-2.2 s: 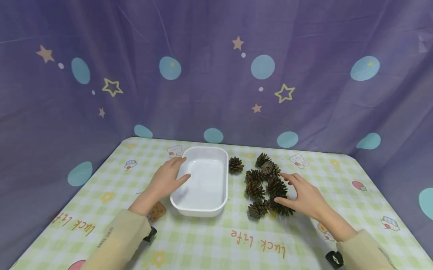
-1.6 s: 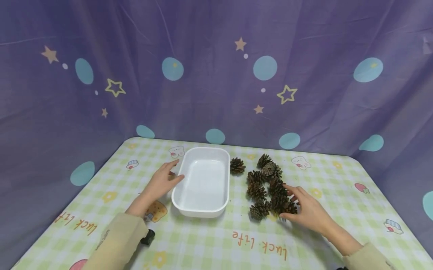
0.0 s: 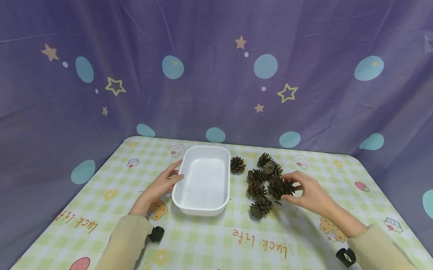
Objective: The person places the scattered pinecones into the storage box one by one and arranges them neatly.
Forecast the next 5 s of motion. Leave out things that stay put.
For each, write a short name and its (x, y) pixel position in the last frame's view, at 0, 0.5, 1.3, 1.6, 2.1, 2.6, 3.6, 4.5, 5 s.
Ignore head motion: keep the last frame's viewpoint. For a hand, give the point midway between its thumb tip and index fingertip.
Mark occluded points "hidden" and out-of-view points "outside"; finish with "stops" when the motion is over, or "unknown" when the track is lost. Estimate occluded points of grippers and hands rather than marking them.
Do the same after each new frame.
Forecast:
brown pinecone: (281, 188) (271, 177) (251, 163) (240, 159) (225, 158) (212, 156) (206, 158) (205, 157) (208, 159)
right hand: (276, 187) (261, 175) (242, 160) (232, 157) (217, 155) (204, 154) (197, 154) (198, 153) (201, 151)

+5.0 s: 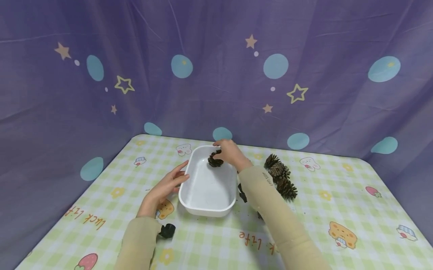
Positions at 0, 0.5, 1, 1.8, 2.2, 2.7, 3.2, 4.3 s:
brown pinecone: (245, 167) (245, 167) (245, 167) (245, 167) (244, 165) (244, 164) (246, 161) (226, 145)
right hand: (208, 151) (219, 149) (236, 151) (237, 161) (235, 162) (235, 163) (237, 159) (221, 143)

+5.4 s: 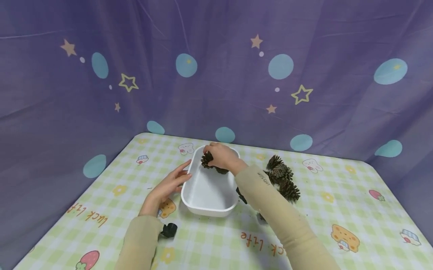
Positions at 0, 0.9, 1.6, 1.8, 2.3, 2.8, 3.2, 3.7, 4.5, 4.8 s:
brown pinecone: (275, 163) (275, 163) (275, 163) (275, 163) (275, 161) (274, 160) (272, 150) (261, 150) (226, 157) (212, 162)
right hand: (201, 159) (222, 153) (257, 153) (263, 155) (267, 159) (266, 157) (263, 149) (251, 149) (216, 158) (202, 166)

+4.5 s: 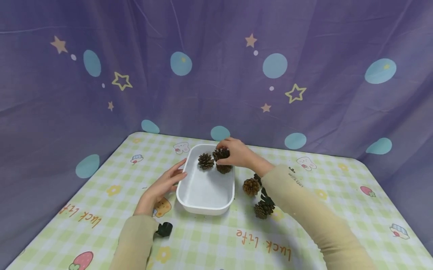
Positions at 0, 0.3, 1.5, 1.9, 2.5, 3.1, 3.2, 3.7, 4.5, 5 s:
brown pinecone: (221, 155) (208, 161) (201, 170) stops
brown pinecone: (282, 173) (282, 173) (282, 173) (282, 173) (282, 173) (282, 173) (282, 173) (286, 175) (289, 171) (290, 163)
right hand: (211, 156) (198, 165) (195, 168) (219, 156) (255, 158) (277, 164) (280, 165) (283, 168) (281, 166) (280, 160)

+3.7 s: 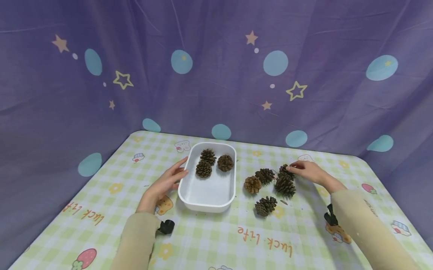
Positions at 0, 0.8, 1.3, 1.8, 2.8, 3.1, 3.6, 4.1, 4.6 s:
brown pinecone: (287, 172) (289, 168) (290, 160) (279, 157) (241, 156) (227, 163) (220, 173) stops
right hand: (284, 166) (282, 164) (281, 158) (270, 157) (231, 156) (218, 162) (211, 173) stops

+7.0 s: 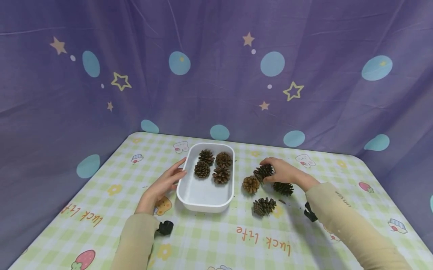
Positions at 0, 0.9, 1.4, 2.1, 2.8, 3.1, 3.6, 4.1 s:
brown pinecone: (264, 173) (249, 162) (234, 160) (206, 172) (199, 178) stops
right hand: (256, 171) (241, 161) (224, 161) (197, 173) (190, 180) (188, 179) (190, 176) (211, 168)

